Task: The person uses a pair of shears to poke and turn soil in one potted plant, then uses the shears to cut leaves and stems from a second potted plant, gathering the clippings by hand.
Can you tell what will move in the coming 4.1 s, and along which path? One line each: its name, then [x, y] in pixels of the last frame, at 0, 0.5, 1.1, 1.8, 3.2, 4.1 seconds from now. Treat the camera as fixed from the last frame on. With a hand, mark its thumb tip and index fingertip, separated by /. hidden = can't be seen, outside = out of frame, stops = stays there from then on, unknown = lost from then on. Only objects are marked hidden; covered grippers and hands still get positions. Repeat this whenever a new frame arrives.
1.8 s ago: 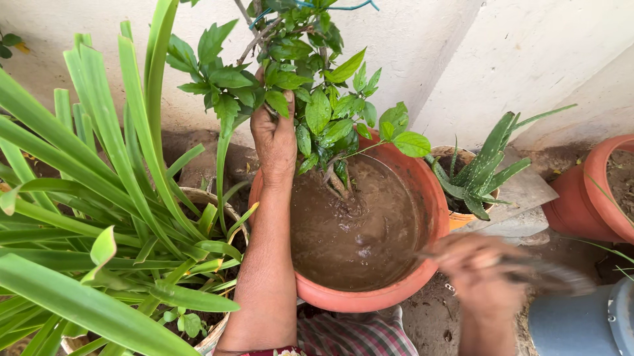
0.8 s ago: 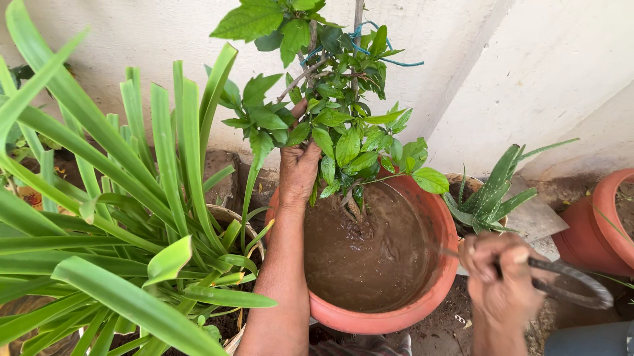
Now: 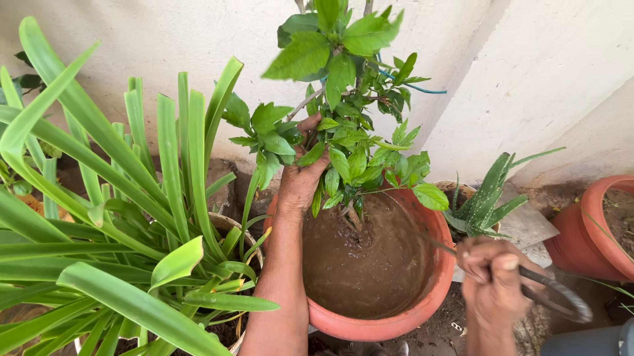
dark metal loop-handled garden tool (shears): [490, 267] [470, 243] [471, 267] [493, 229] [505, 269] [483, 274]
right hand: [503, 261]/[469, 263] [473, 239]/[448, 239] [480, 255]/[454, 265] [518, 211]/[480, 225] [535, 251]/[495, 265] [498, 258]/[472, 270]

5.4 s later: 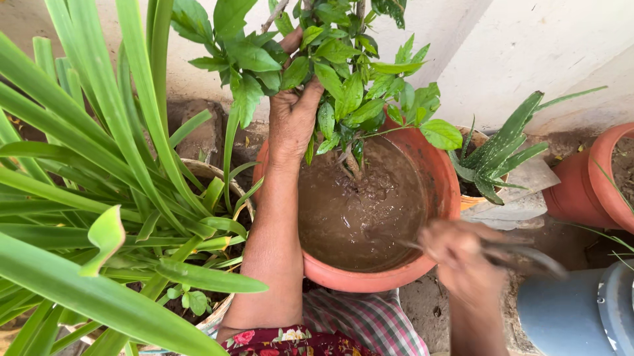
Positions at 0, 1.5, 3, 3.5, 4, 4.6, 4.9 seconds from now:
dark metal loop-handled garden tool (shears): [480, 251] [428, 209] [500, 251] [499, 227] [505, 218] [534, 207] [541, 241]
right hand: [477, 240]/[447, 257] [415, 200]/[410, 227] [493, 251]/[464, 246] [541, 208]/[490, 221] [552, 204]/[497, 214] [593, 205]/[525, 208] [593, 226]/[522, 234]

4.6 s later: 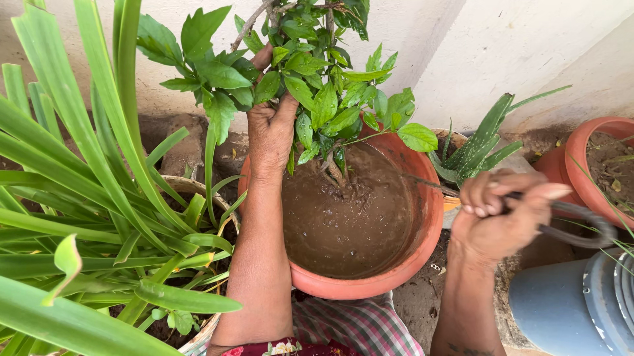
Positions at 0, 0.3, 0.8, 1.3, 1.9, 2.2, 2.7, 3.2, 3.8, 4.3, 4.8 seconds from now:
dark metal loop-handled garden tool (shears): [505, 203] [514, 235] [475, 228] [491, 240] [468, 233] [486, 242] [496, 250] [487, 217] [510, 247] [462, 216] [430, 248]
left hand: [301, 86]/[278, 50] [301, 85]/[278, 53] [301, 85]/[289, 60] [300, 85]/[276, 49] [300, 87]/[275, 52] [300, 86]/[277, 52] [298, 87]/[270, 52] [298, 85]/[276, 51] [300, 85]/[272, 49] stops
right hand: [557, 197]/[497, 204] [559, 217]/[496, 229] [489, 215]/[454, 226] [520, 229]/[470, 236] [518, 231]/[461, 230] [506, 240]/[461, 239] [526, 240]/[472, 252] [541, 200]/[477, 214] [574, 239]/[502, 243] [500, 204]/[454, 215] [469, 231]/[419, 252]

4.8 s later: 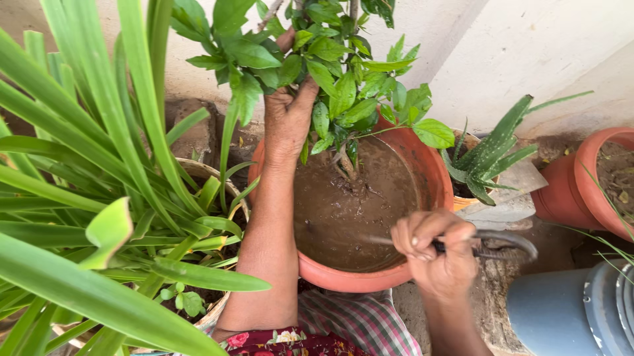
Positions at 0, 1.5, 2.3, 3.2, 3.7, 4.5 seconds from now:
dark metal loop-handled garden tool (shears): [446, 244] [383, 244] [384, 242] [454, 279] [494, 294] [460, 174]
right hand: [488, 230]/[434, 248] [372, 244]/[362, 233] [376, 240]/[366, 233] [451, 282]/[436, 272] [482, 292]/[466, 279] [476, 162]/[465, 158]

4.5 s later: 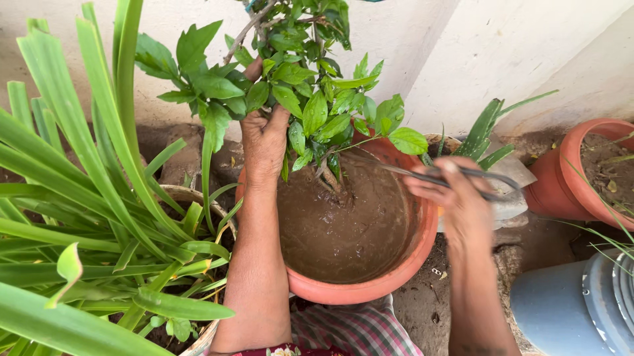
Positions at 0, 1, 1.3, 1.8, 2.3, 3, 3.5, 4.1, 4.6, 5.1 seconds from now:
dark metal loop-handled garden tool (shears): [436, 178] [484, 225] [445, 215] [359, 259] [348, 275] [367, 244] [373, 246] [360, 233] [363, 238] [361, 252]
left hand: [292, 95]/[263, 60] [287, 95]/[236, 78] [294, 163]/[244, 132] [248, 197]/[239, 155] [259, 194]/[266, 156] [265, 191]/[268, 155] [267, 191]/[271, 155] [264, 192]/[270, 155] [262, 188]/[263, 153] [264, 189]/[269, 156]
right hand: [449, 165]/[439, 162] [475, 203]/[463, 215] [459, 182]/[448, 194] [347, 260]/[338, 253] [334, 276]/[330, 265] [362, 239]/[351, 233] [375, 248]/[365, 234] [345, 231]/[340, 226] [358, 236]/[353, 228] [350, 249]/[351, 240]

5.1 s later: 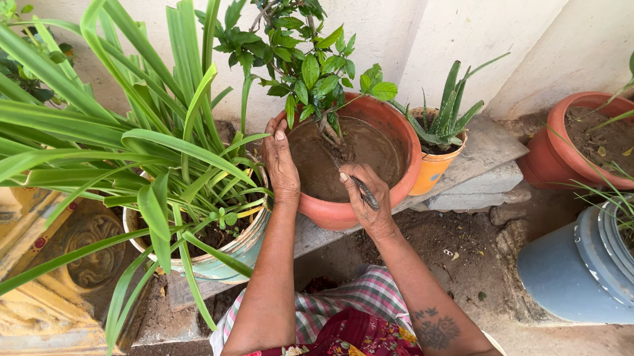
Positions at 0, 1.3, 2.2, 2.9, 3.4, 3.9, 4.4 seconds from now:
dark metal loop-handled garden tool (shears): [352, 178] [353, 200] [352, 205] [343, 199] [353, 205] [350, 215] [387, 216]
right hand: [343, 175]/[344, 170] [352, 208]/[343, 197] [343, 198]/[336, 189] [340, 203]/[332, 189] [348, 212]/[340, 199] [345, 231]/[338, 216] [378, 218]/[372, 209]

